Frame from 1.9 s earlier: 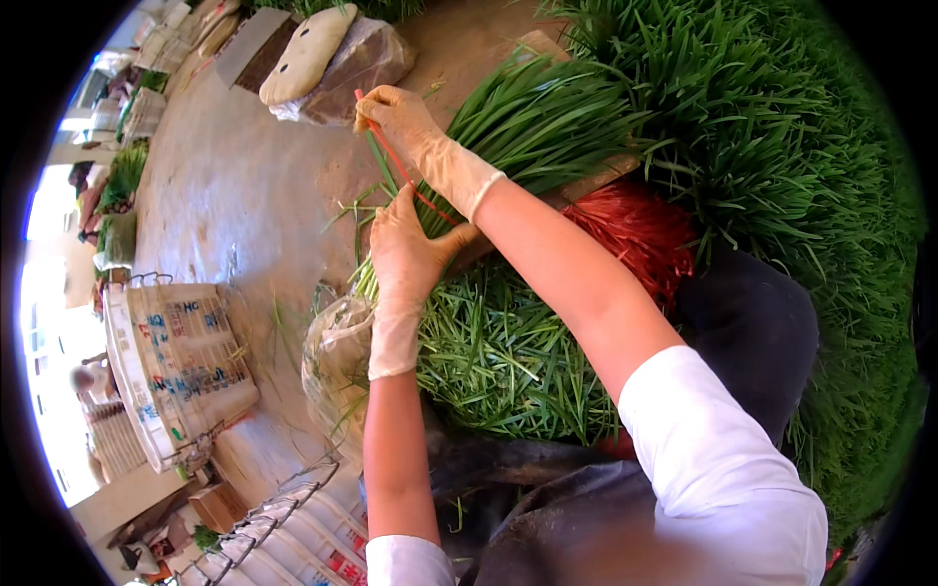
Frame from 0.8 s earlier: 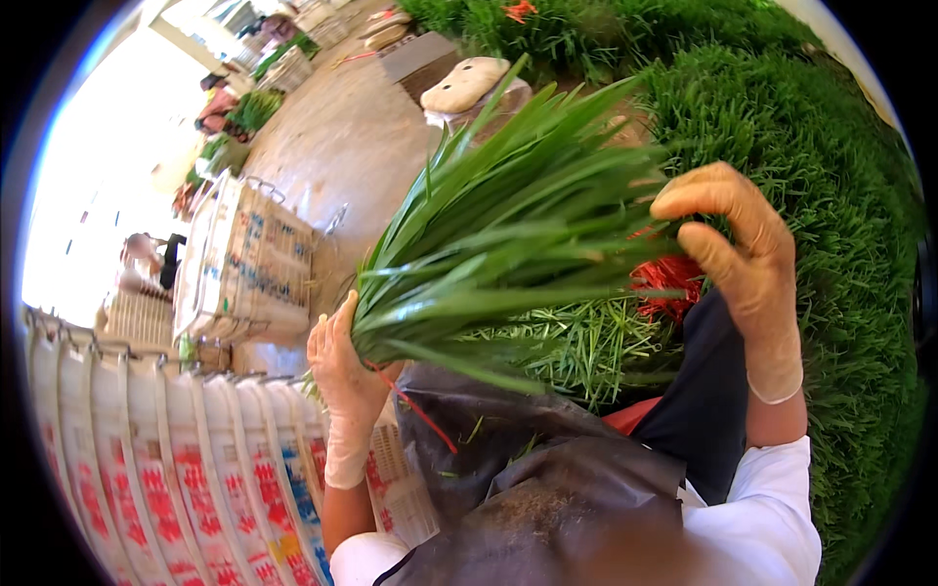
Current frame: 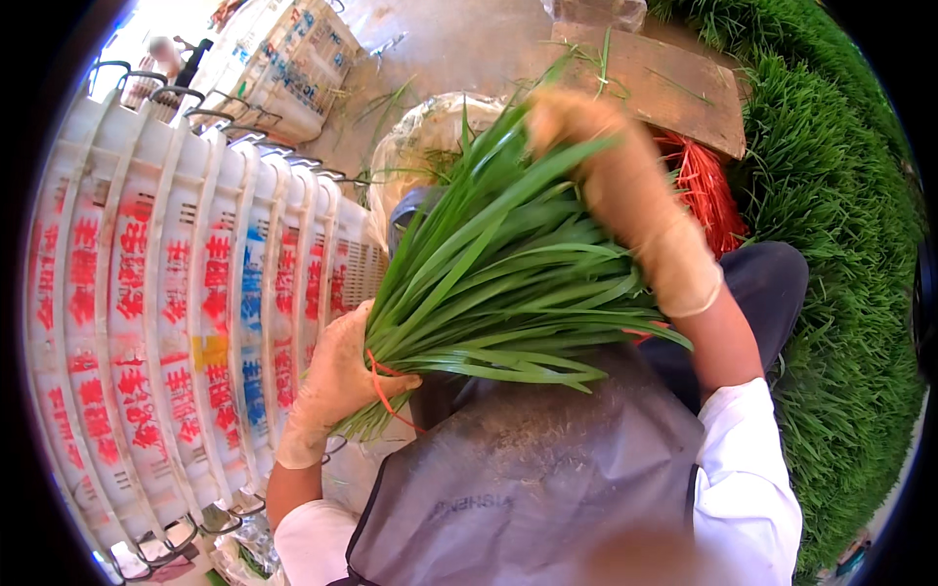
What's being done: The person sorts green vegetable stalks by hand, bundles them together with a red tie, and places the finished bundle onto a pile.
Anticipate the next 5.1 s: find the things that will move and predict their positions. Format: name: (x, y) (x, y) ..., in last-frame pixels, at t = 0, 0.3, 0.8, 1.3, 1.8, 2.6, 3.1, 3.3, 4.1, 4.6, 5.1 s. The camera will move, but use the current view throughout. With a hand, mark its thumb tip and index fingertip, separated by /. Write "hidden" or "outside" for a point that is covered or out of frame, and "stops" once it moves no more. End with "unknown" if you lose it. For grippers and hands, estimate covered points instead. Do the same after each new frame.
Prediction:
bundle of green chives: (476, 278) (487, 299) (494, 293) (513, 279) (488, 270) (486, 268) (485, 266) (477, 269) (492, 265) (435, 260) (443, 257)
single red tie: (381, 368) (384, 393) (396, 389) (438, 380) (434, 379) (431, 377) (429, 377) (424, 373) (414, 364) (409, 359) (424, 358)
left hand: (417, 378)/(405, 311) (415, 402)/(404, 346) (432, 397)/(413, 337) (482, 309)/(461, 269) (456, 294)/(451, 278) unknown
right hand: (555, 103)/(560, 123) (640, 161)/(637, 136) (604, 125)/(605, 125) (567, 320)/(563, 296) (574, 248)/(565, 222) (582, 217)/(581, 200) (601, 177)/(592, 154) (527, 283)/(504, 245) (593, 171)/(588, 134) (533, 276)/(513, 259) (565, 257)/(556, 239)

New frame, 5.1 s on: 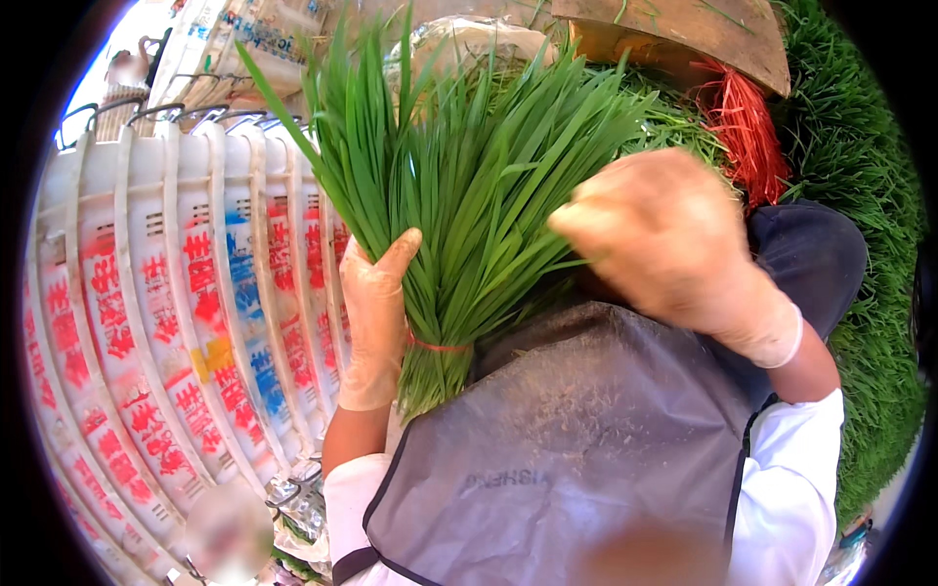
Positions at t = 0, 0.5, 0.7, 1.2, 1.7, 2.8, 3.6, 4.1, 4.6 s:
bundle of green chives: (447, 220) (455, 228) (458, 234) (464, 241) (469, 242) (424, 221) (432, 208) (431, 211) (440, 210)
single red tie: (437, 346) (434, 336) (437, 332) (439, 330) (443, 330) (420, 328) stops
left hand: (414, 229)/(408, 204) (426, 212)/(428, 192) (432, 206)/(434, 190) (438, 206)/(436, 186) (443, 206)/(440, 187) (390, 215)/(388, 190) (396, 207)/(396, 182) (395, 204)/(393, 181) (410, 199)/(404, 178)
right hand: (608, 225)/(598, 204) (519, 267)/(520, 250) (517, 260)/(514, 247) (505, 284)/(502, 264) (509, 284)/(506, 267) (581, 209)/(568, 201) (501, 252)/(517, 228) (493, 274)/(504, 265) (495, 258)/(520, 254)

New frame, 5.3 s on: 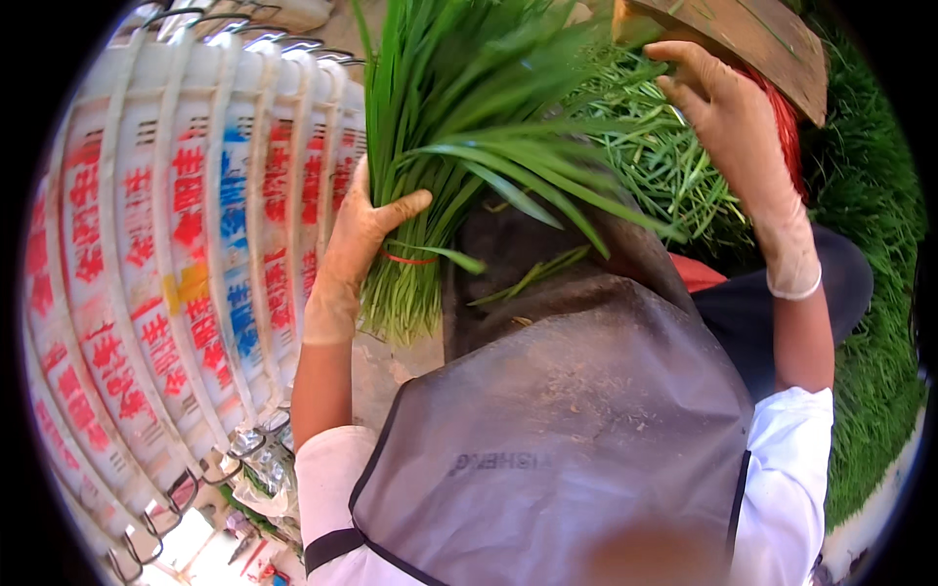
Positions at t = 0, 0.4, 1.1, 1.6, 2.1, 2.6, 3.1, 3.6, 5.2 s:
bundle of green chives: (440, 146) (476, 186) (505, 209) (517, 208) (482, 218) outside outside outside hidden
single red tie: (407, 261) (443, 289) (456, 283) (465, 282) (429, 284) outside outside outside hidden
left hand: (431, 197)/(398, 146) (450, 161)/(473, 152) (461, 317)/(437, 243) (469, 321)/(454, 245) (403, 303)/(421, 239) outside outside outside unknown
right hand: (670, 88)/(665, 66) (614, 135)/(602, 91) (541, 238)/(521, 203) (562, 251)/(563, 241) (765, 115)/(768, 95) outside (654, 83)/outside (680, 147)/(676, 120) unknown

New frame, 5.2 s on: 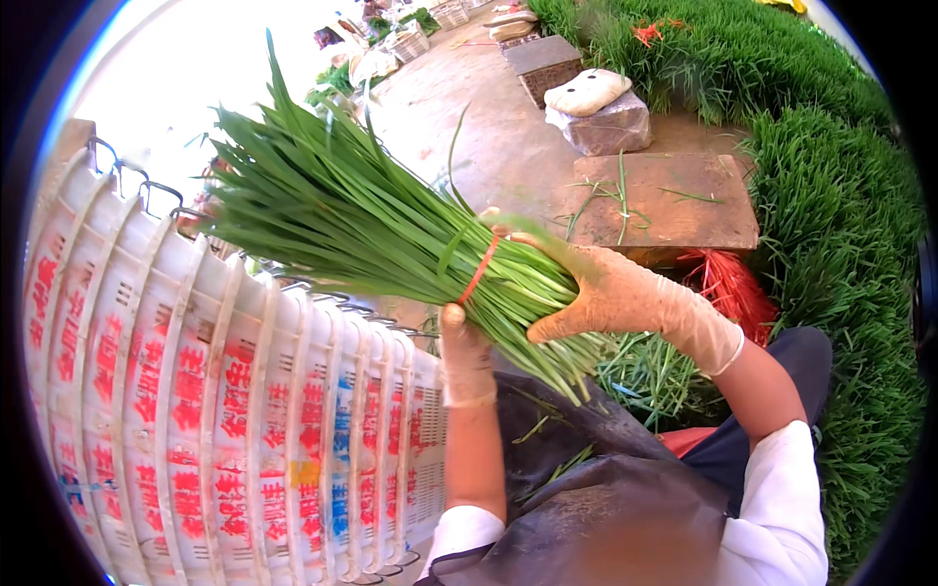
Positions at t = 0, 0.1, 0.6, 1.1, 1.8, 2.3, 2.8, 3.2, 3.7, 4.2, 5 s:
bundle of green chives: (396, 234) (396, 231) (464, 265) (419, 278) (523, 224) (559, 261) (552, 253) (542, 261) (517, 248) (490, 252) (509, 249)
single red tie: (481, 267) (478, 268) (524, 306) (486, 313) (571, 356) (590, 360) (574, 358) (570, 365) (573, 350) (554, 354) (570, 364)
left hand: (461, 310)/(475, 224) (437, 293)/(449, 229) (487, 273)/(486, 253) (444, 292)/(455, 273) (531, 309)/(509, 268) (505, 296)/(512, 272) (498, 284)/(490, 260) (496, 293)/(487, 267) (498, 277)/(492, 259) (480, 282)/(470, 262) (480, 291)/(488, 265)
right hand: (538, 341)/(522, 235) (540, 339)/(531, 236) (566, 314)/(563, 294) (633, 317)/(631, 300) (565, 267)/(560, 240) (626, 256)/(624, 223) (628, 224)/(624, 217) (650, 197)/(642, 200) (579, 280)/(595, 262) (630, 286)/(634, 240) (590, 229)/(600, 226)

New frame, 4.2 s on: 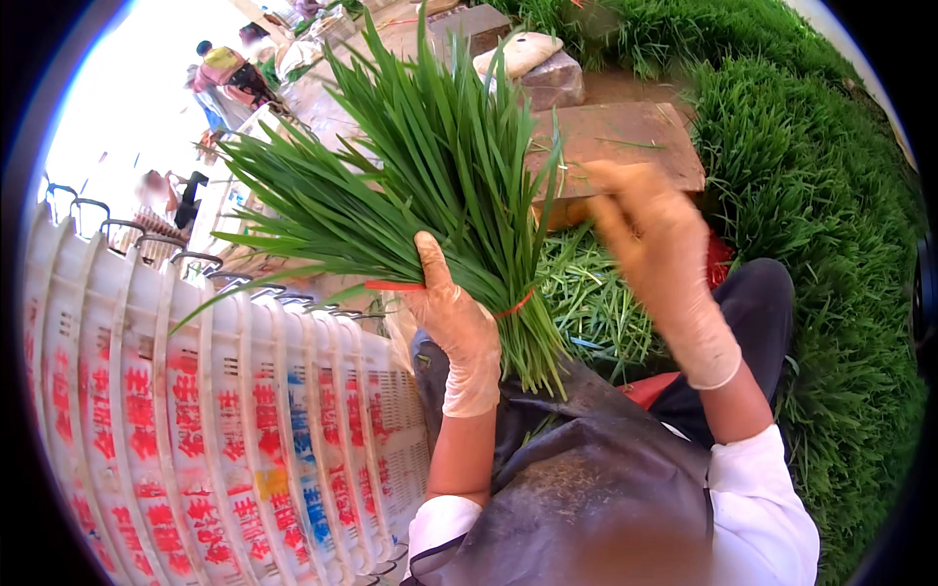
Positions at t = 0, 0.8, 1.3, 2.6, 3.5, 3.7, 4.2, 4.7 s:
bundle of green chives: (432, 205) (448, 199) (450, 198) (432, 200) (422, 199) (501, 189) (541, 228) (850, 125)
single red tie: (514, 306) (534, 315) (536, 317) (510, 301) (500, 298) (554, 314) hidden hidden
left hand: (425, 237)/(413, 219) (425, 246)/(432, 219) (429, 246)/(446, 220) (377, 242)/(389, 216) (390, 251)/(401, 229) (463, 233)/(466, 216) (553, 276)/(545, 252) (635, 126)/(617, 29)
right hand: (589, 224)/(588, 174) (538, 165)/(549, 161) (514, 221)/(515, 206) (626, 194)/(623, 175) (587, 242)/(590, 218) (565, 265)/(559, 209) (553, 295)/(540, 201) (841, 236)/(873, 162)

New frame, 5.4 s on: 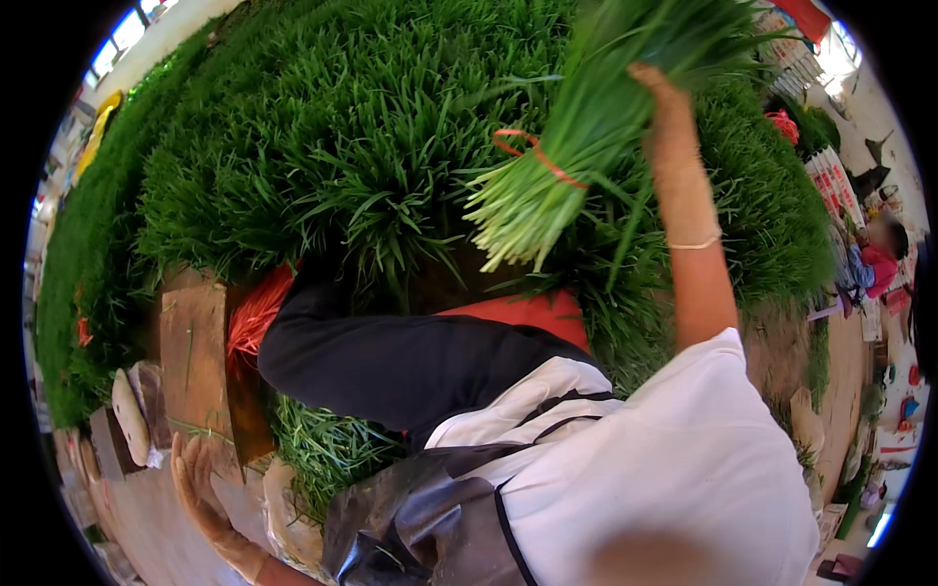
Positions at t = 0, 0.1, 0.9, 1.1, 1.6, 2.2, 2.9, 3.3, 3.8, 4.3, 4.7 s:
bundle of green chives: (601, 110) (558, 122) (601, 170) hidden hidden hidden hidden hidden hidden hidden hidden
single red tie: (554, 167) (512, 191) hidden hidden hidden hidden hidden hidden hidden hidden hidden
bunch of red ties: (259, 311) (259, 311) (259, 311) (259, 311) (259, 311) (259, 311) (285, 317) (289, 329) (149, 278) (204, 362) (204, 362)
translucent plastic bag: (289, 516) (289, 516) (289, 516) (289, 516) (289, 516) (289, 516) (289, 516) (289, 516) (289, 516) (344, 549) (332, 559)
left hand: (176, 466)/(180, 437) (180, 470)/(183, 441) (202, 488)/(210, 471) (212, 482)/(220, 470) (206, 483)/(209, 467) (246, 514)/(246, 500) (285, 498)/(259, 494) (219, 424)/(205, 441) (307, 509)/(305, 501) (414, 563)/(421, 585) (391, 583)/(390, 578)
right hand: (626, 70)/(627, 66) (558, 97)/(575, 85) (621, 133)/(605, 135) (699, 287)/(703, 292) (619, 360)/(626, 368) (587, 102)/(594, 109) (283, 346)/(254, 294) (306, 328)/(295, 331) (122, 333)/(110, 315) (352, 360)/(302, 399) (355, 359)/(324, 368)

